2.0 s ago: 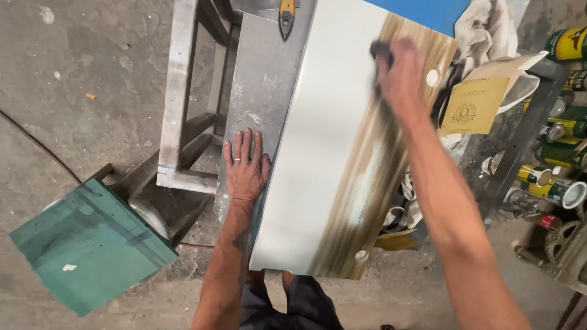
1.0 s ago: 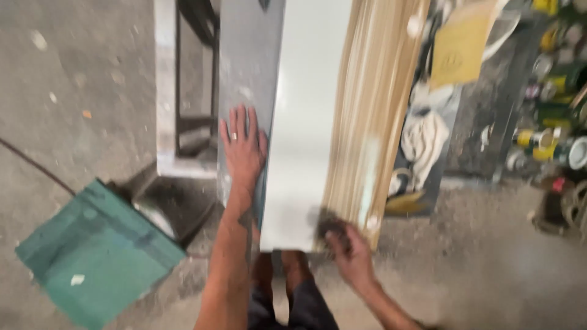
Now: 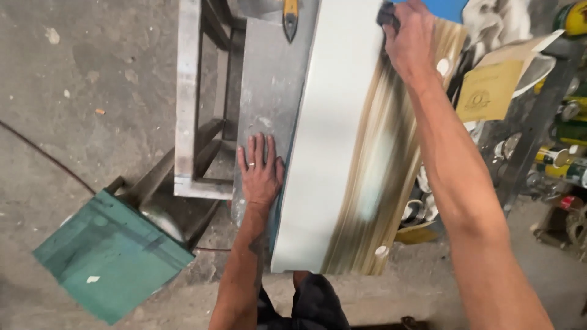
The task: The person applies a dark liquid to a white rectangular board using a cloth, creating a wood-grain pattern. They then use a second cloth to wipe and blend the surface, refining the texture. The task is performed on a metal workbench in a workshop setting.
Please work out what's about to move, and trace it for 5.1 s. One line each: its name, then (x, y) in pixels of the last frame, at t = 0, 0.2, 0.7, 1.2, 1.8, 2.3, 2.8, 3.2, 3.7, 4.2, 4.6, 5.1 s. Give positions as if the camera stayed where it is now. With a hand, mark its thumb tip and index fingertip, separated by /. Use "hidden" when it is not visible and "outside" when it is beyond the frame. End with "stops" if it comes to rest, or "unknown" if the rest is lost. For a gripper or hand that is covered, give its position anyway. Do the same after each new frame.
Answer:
dark stained rag: (387, 16) (359, 110) (318, 269) (324, 276) (360, 150) outside outside outside outside (307, 64) (283, 199) (270, 315)
left hand: (278, 160)/(271, 139) (278, 159)/(271, 138) (279, 158)/(274, 139) (279, 157)/(273, 139) (281, 158)/(275, 137) (279, 156)/(272, 135) (280, 158)/(273, 136) (279, 158)/(272, 137) (275, 157)/(267, 136) (276, 159)/(269, 138) (249, 176)/(247, 160) (217, 262)/(212, 248)
right hand: (386, 32)/(395, 30) (365, 120)/(365, 120) (319, 279)/(313, 269) (320, 283)/(325, 278) (357, 149)/(366, 156) (394, 1)/outside outside outside outside (309, 70)/(307, 72) (286, 206)/(280, 202) (270, 328)/(264, 322)

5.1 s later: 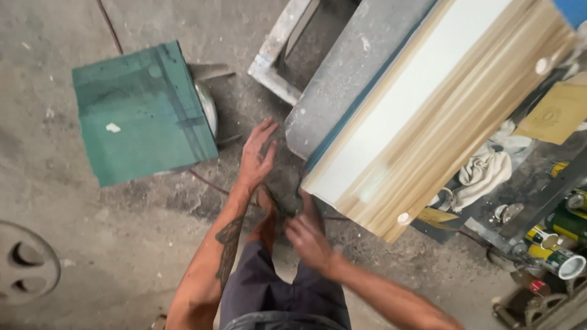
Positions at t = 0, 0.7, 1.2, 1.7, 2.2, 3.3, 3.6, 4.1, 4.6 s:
dark stained rag: (293, 218) outside outside (381, 80) (286, 218) (397, 86) (342, 157) (365, 174) outside
left hand: (275, 141)/(279, 124) (342, 85)/(348, 60) (343, 81)/(350, 55) (343, 84)/(351, 60) (342, 90)/(349, 62) (344, 88)/(353, 63) (343, 90)/(351, 65) (341, 92)/(349, 65) (345, 87)/(353, 61)
right hand: (290, 229)/(285, 223) outside outside (382, 85)/(374, 88) (295, 221)/(291, 211) (396, 93)/(390, 95) (339, 166)/(335, 163) (369, 176)/(367, 176) outside

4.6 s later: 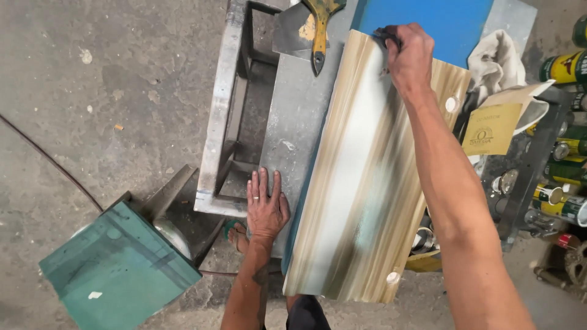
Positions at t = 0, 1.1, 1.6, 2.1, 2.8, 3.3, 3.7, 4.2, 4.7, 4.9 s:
dark stained rag: (387, 37) outside (394, 138) (382, 64) (315, 288) (325, 305) (332, 257) (383, 104) (415, 17) (395, 36)
right hand: (392, 43)/(387, 35) outside/(296, 329) (388, 143)/(396, 137) (382, 73)/(382, 71) (309, 296)/(306, 292) (322, 315)/(325, 306) (327, 255)/(329, 253) (376, 104)/(384, 107) (411, 16)/(409, 15) (395, 36)/(398, 43)

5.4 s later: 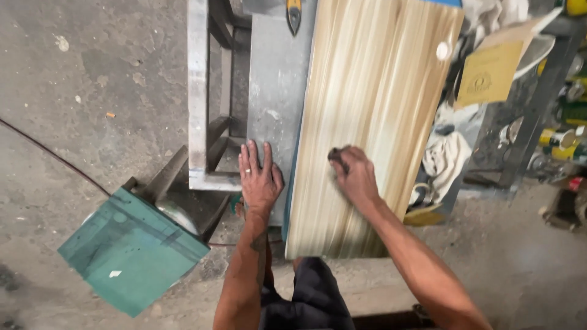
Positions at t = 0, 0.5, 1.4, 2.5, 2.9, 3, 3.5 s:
dark stained rag: (338, 157) (307, 296) (480, 67) (445, 58) (431, 114) (422, 142) (398, 233)
right hand: (333, 160)/(336, 160) (304, 294)/(306, 291) (485, 67)/(478, 62) (448, 66)/(441, 62) (428, 123)/(423, 126) (424, 151)/(420, 155) (402, 242)/(397, 237)

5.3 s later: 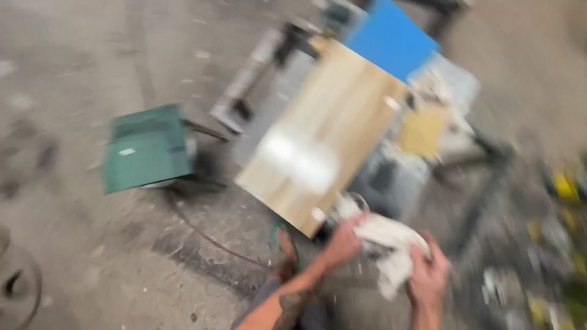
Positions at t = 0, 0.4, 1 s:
white cloth: (393, 246) (323, 213) (333, 245)
left hand: (370, 236)/(377, 224) (329, 207)/(328, 198) (332, 224)/(337, 236)
right hand: (410, 246)/(415, 238) (336, 230)/(339, 224) (348, 240)/(342, 237)

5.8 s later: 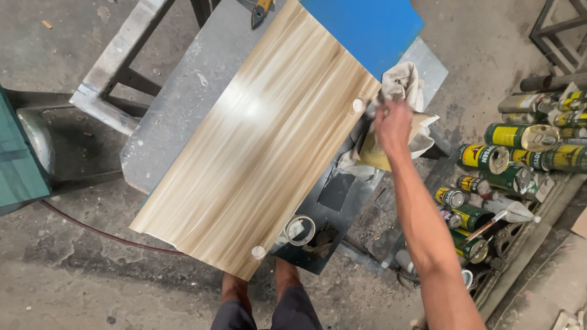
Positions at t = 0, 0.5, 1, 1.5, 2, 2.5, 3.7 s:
white cloth: (380, 101) (364, 108) (318, 187) (266, 264) (252, 317) (244, 298) (378, 70)
right hand: (372, 112)/(370, 104) (364, 116)/(361, 109) (312, 197)/(308, 186) (265, 274)/(263, 269) (248, 315)/(246, 302) (246, 307)/(244, 284) (383, 74)/(382, 70)

